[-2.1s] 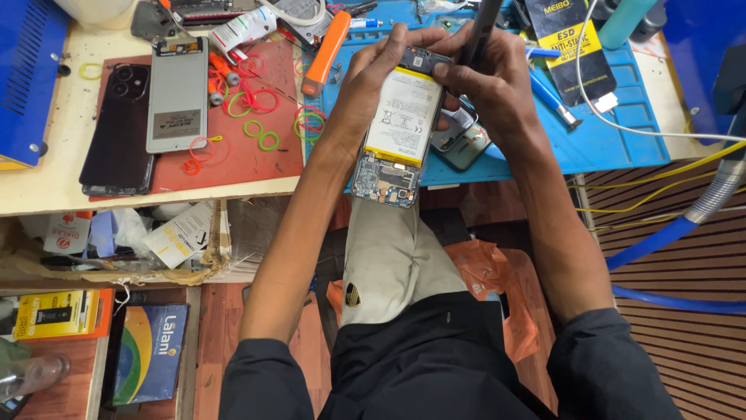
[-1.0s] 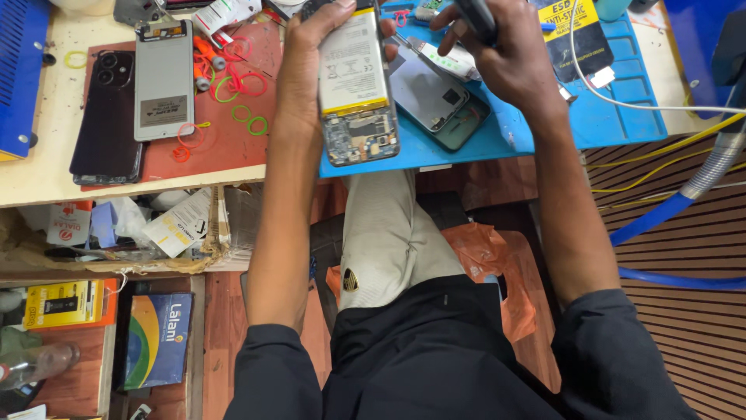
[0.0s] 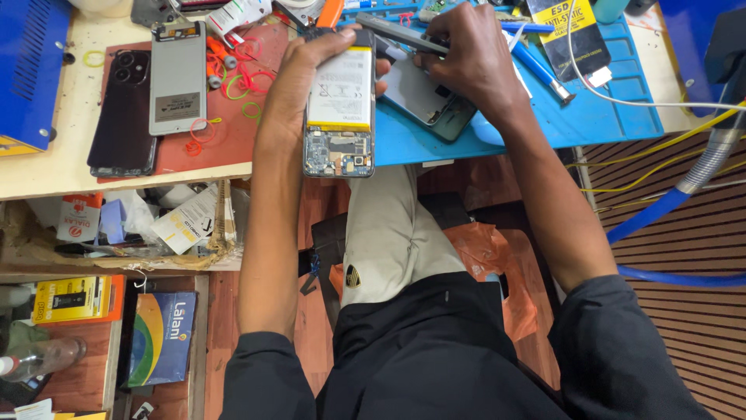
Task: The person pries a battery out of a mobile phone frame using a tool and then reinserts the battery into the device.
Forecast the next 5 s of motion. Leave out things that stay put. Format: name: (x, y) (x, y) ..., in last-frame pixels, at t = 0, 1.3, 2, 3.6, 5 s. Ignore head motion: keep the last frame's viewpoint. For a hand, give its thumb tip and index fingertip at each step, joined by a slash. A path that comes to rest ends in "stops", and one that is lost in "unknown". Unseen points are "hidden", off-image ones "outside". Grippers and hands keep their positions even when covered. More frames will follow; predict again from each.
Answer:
opened phone with yellow-edged battery: (340, 103) (310, 75) (293, 77) (358, 101) (356, 100)
dark grey pen-shaped screwdriver: (406, 36) (425, 45) (431, 69) hidden outside
phone back cover with grey lining: (413, 84) (390, 68) (418, 81) (440, 88) (440, 88)
dark green phone case: (449, 117) (436, 108) (450, 106) (461, 111) hidden
left hand: (346, 35)/(363, 30) (307, 1)/(326, 7) (290, 5)/(310, 2) (381, 41)/(387, 29) (367, 42)/(373, 19)
right hand: (425, 61)/(440, 35) (441, 74)/(452, 38) (440, 114)/(454, 51) unknown

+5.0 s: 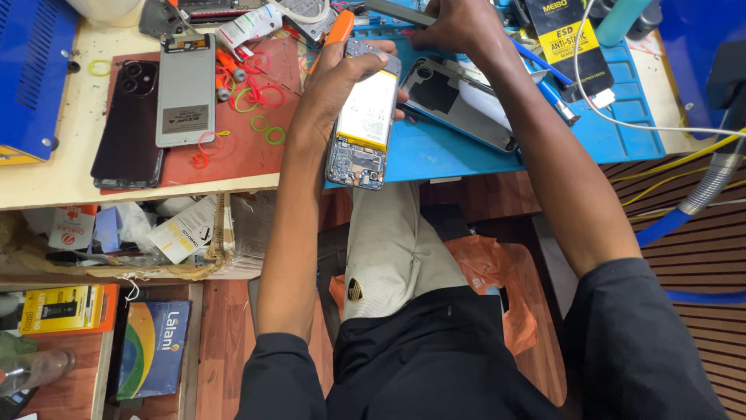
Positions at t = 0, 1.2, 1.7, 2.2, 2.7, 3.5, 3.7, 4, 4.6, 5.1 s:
opened phone with yellow-edged battery: (365, 114) (365, 127) (363, 117) (386, 103) (385, 103) (388, 105) (387, 104) (385, 105) (380, 108) (380, 108)
dark grey pen-shaped screwdriver: (403, 14) (401, 19) (434, 15) (451, 18) (452, 24) (448, 23) (453, 21) (445, 21) (459, 31) (468, 20)
left hand: (378, 59)/(384, 38) (391, 75)/(407, 65) (379, 58)/(398, 35) (410, 46)/outside (411, 51)/(415, 5) (408, 67)/(417, 4) (407, 50)/(417, 9) (399, 47)/(416, 9) (390, 50)/(409, 14) (388, 50)/(412, 15)
right hand: (417, 44)/(436, 19) (418, 42)/(425, 23) (424, 31)/(436, 20) (426, 38)/(430, 37) (427, 42)/(433, 38) (426, 43)/(430, 38) (425, 46)/(430, 41) (426, 50)/(427, 39) (459, 23)/outside (465, 14)/outside

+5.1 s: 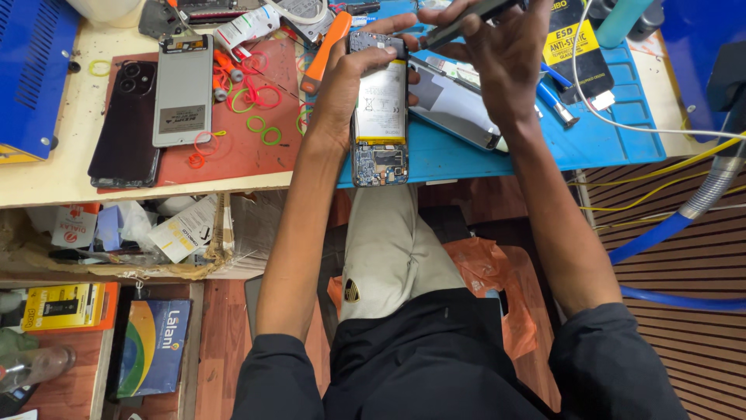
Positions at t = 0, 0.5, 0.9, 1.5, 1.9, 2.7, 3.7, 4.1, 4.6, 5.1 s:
dark grey pen-shaped screwdriver: (469, 21) (476, 19) (476, 21) (473, 22) (473, 23) (468, 25) (465, 25) (463, 25) (461, 27) (487, 21)
left hand: (388, 51)/(412, 16) (389, 54)/(413, 18) (389, 56)/(410, 20) (391, 56)/(409, 27) (391, 57)/(411, 28) (392, 60)/(412, 30) (396, 61)/(415, 33) (394, 61)/(413, 31) (396, 63)/(416, 31) (386, 50)/(403, 25)
right hand: (466, 15)/outside (463, 21)/outside (458, 22)/outside (458, 24)/outside (451, 27)/outside (452, 27)/outside (463, 37)/outside (463, 36)/outside (453, 34)/outside (473, 10)/(485, 4)

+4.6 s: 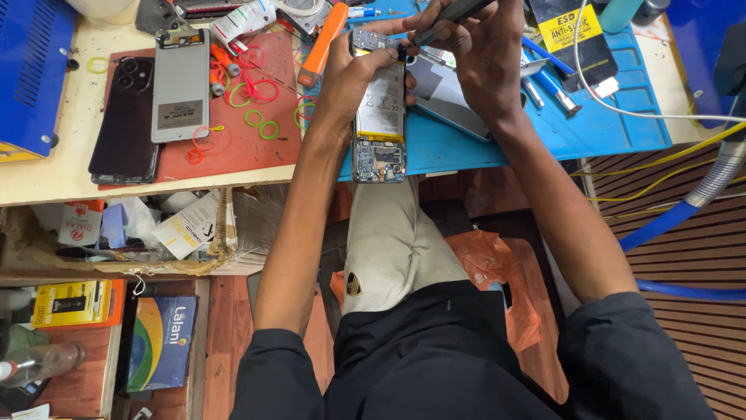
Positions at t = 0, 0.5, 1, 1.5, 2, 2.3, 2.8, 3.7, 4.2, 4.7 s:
opened phone with yellow-edged battery: (379, 106) (378, 101) (339, 70) (328, 67) (341, 74) (343, 75) (322, 57) (392, 67) (387, 77) (361, 60)
dark grey pen-shaped screwdriver: (457, 14) (484, 8) (412, 19) (421, 31) (392, 1) (392, 8) (392, 21) (438, 10) (433, 10) (461, 9)
phone back cover with grey lining: (445, 98) (445, 98) (441, 88) (448, 75) (418, 55) (423, 62) (431, 75) (437, 64) stops
dark green phone case: hidden hidden (456, 110) (476, 103) (445, 86) (446, 90) (447, 97) stops
left hand: (391, 53)/(412, 19) (381, 39)/(399, 13) (298, 13)/outside (264, 21)/outside (270, 11)/outside (270, 7)/outside (260, 23)/(287, 12) outside (383, 7)/outside outside
right hand: (450, 21)/outside outside (411, 100)/(433, 20) (431, 105)/(442, 22) (397, 68)/(423, 2) (387, 44)/(375, 21) (398, 86)/(406, 6) (441, 13)/(448, 8) (437, 18)/(432, 10) outside

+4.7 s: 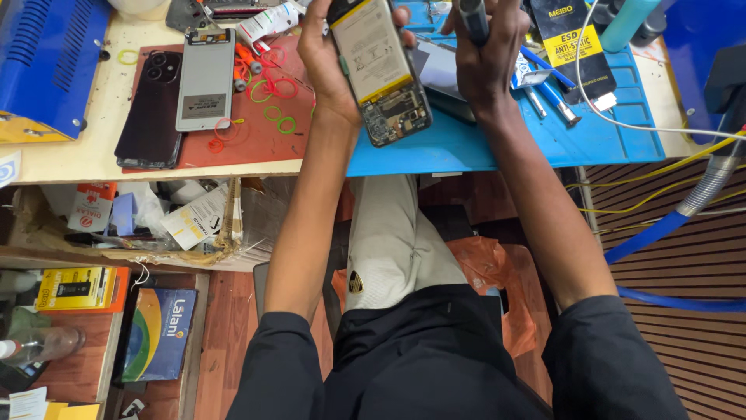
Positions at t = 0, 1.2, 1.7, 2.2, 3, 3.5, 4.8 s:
opened phone with yellow-edged battery: (377, 61) (378, 59) (371, 53) (375, 53) (398, 58) (504, 97) (542, 108)
dark grey pen-shaped screwdriver: (473, 19) (454, 40) (482, 19) (468, 35) (438, 31) hidden (635, 63)
left hand: outside/(380, 0) outside/(377, 1) (306, 11)/outside (282, 20)/outside outside (540, 8)/(558, 40) (607, 16)/(597, 70)
right hand: (457, 4)/outside (451, 6)/(454, 28) outside/(454, 27) (457, 7)/(454, 29) (450, 40)/(444, 32) unknown

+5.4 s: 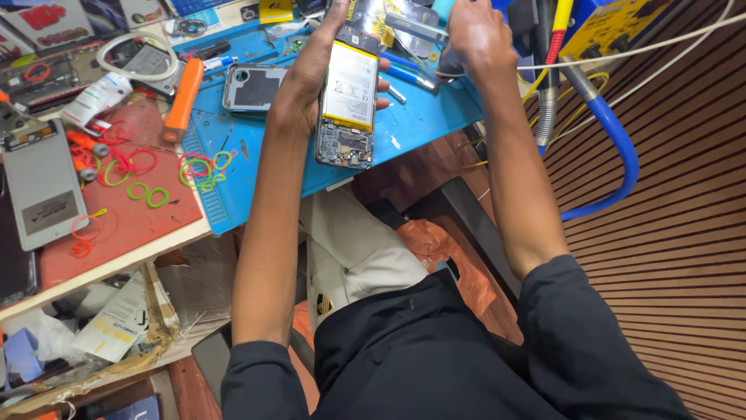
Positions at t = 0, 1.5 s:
opened phone with yellow-edged battery: (349, 96) (308, 99)
left hand: outside/(379, 39) (276, 13)/(330, 25)
right hand: (448, 68)/(461, 31) (344, 2)/(352, 4)

